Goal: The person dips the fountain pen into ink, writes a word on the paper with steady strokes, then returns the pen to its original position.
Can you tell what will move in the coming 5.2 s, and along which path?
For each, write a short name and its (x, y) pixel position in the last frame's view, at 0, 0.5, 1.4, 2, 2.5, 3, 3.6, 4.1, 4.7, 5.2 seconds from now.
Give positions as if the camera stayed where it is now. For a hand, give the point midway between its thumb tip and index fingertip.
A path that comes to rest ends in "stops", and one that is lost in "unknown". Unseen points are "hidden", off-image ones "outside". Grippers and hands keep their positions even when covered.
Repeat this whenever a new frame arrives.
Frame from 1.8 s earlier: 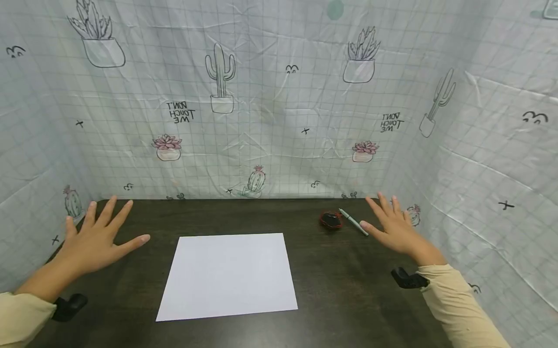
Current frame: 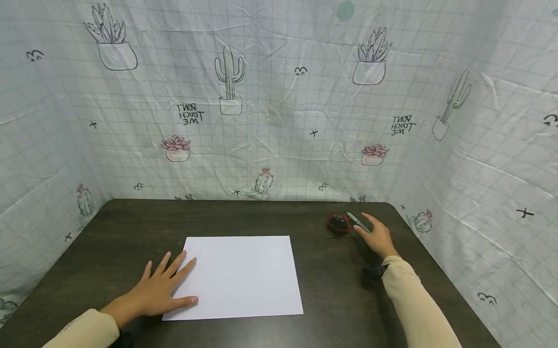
pale green fountain pen: (359, 223) (359, 224) (356, 222) (358, 214) (355, 212) (351, 214) (352, 223) (361, 216) (364, 219) (366, 221)
right hand: (367, 219) (369, 222) (369, 223) (370, 216) (361, 212) (357, 211) (357, 209) (358, 209) (357, 213) (358, 218)

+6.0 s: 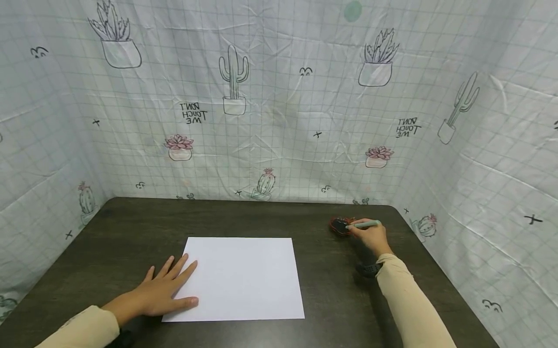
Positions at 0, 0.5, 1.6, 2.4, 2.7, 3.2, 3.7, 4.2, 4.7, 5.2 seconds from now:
pale green fountain pen: (364, 224) (358, 222) (359, 223) (360, 222) (361, 223) (351, 222) (359, 221) (361, 224) (358, 223) (314, 224)
right hand: (358, 225) (354, 225) (355, 226) (357, 225) (357, 227) (348, 223) (355, 219) (358, 227) (351, 222) (306, 225)

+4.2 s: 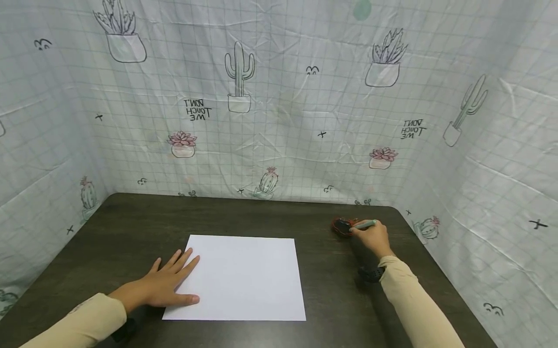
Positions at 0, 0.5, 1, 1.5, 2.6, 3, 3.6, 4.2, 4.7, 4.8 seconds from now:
pale green fountain pen: (364, 225) (360, 223) (317, 224) (272, 238) (251, 250) (252, 250) (255, 251) (263, 252) (270, 251) (273, 251)
right hand: (360, 227) (354, 223) (309, 225) (265, 243) (248, 256) (249, 256) (253, 257) (260, 257) (267, 257) (269, 257)

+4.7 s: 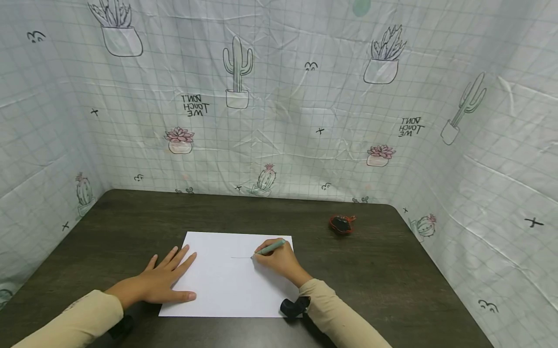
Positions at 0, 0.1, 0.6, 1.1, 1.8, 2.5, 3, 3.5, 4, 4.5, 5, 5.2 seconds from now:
pale green fountain pen: (269, 248) (271, 248) (271, 249) (262, 242) (262, 241) (261, 244) (260, 251) (258, 256) (254, 260) (249, 264) (261, 252) (261, 253)
right hand: (266, 254) (267, 254) (267, 253) (260, 246) (258, 245) (259, 248) (258, 255) (255, 260) (251, 264) (246, 269) (256, 254) (259, 258)

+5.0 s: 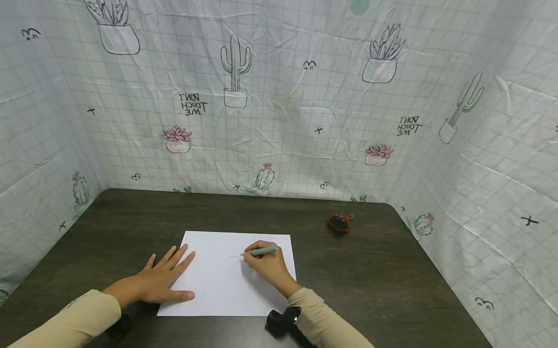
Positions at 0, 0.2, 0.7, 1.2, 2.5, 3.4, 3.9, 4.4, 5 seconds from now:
pale green fountain pen: (260, 251) (260, 252) (257, 253) (256, 256) (264, 265) (284, 257) (305, 241) (331, 227) (356, 220)
right hand: (255, 253) (258, 257) (255, 258) (256, 259) (263, 268) (280, 261) (297, 243) (319, 226) (345, 217)

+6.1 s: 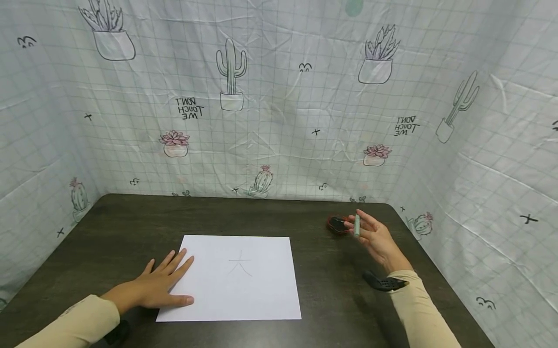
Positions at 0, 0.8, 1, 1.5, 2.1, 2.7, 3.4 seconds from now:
right hand: (364, 217) (362, 217) (363, 217) (377, 221) (371, 225) stops

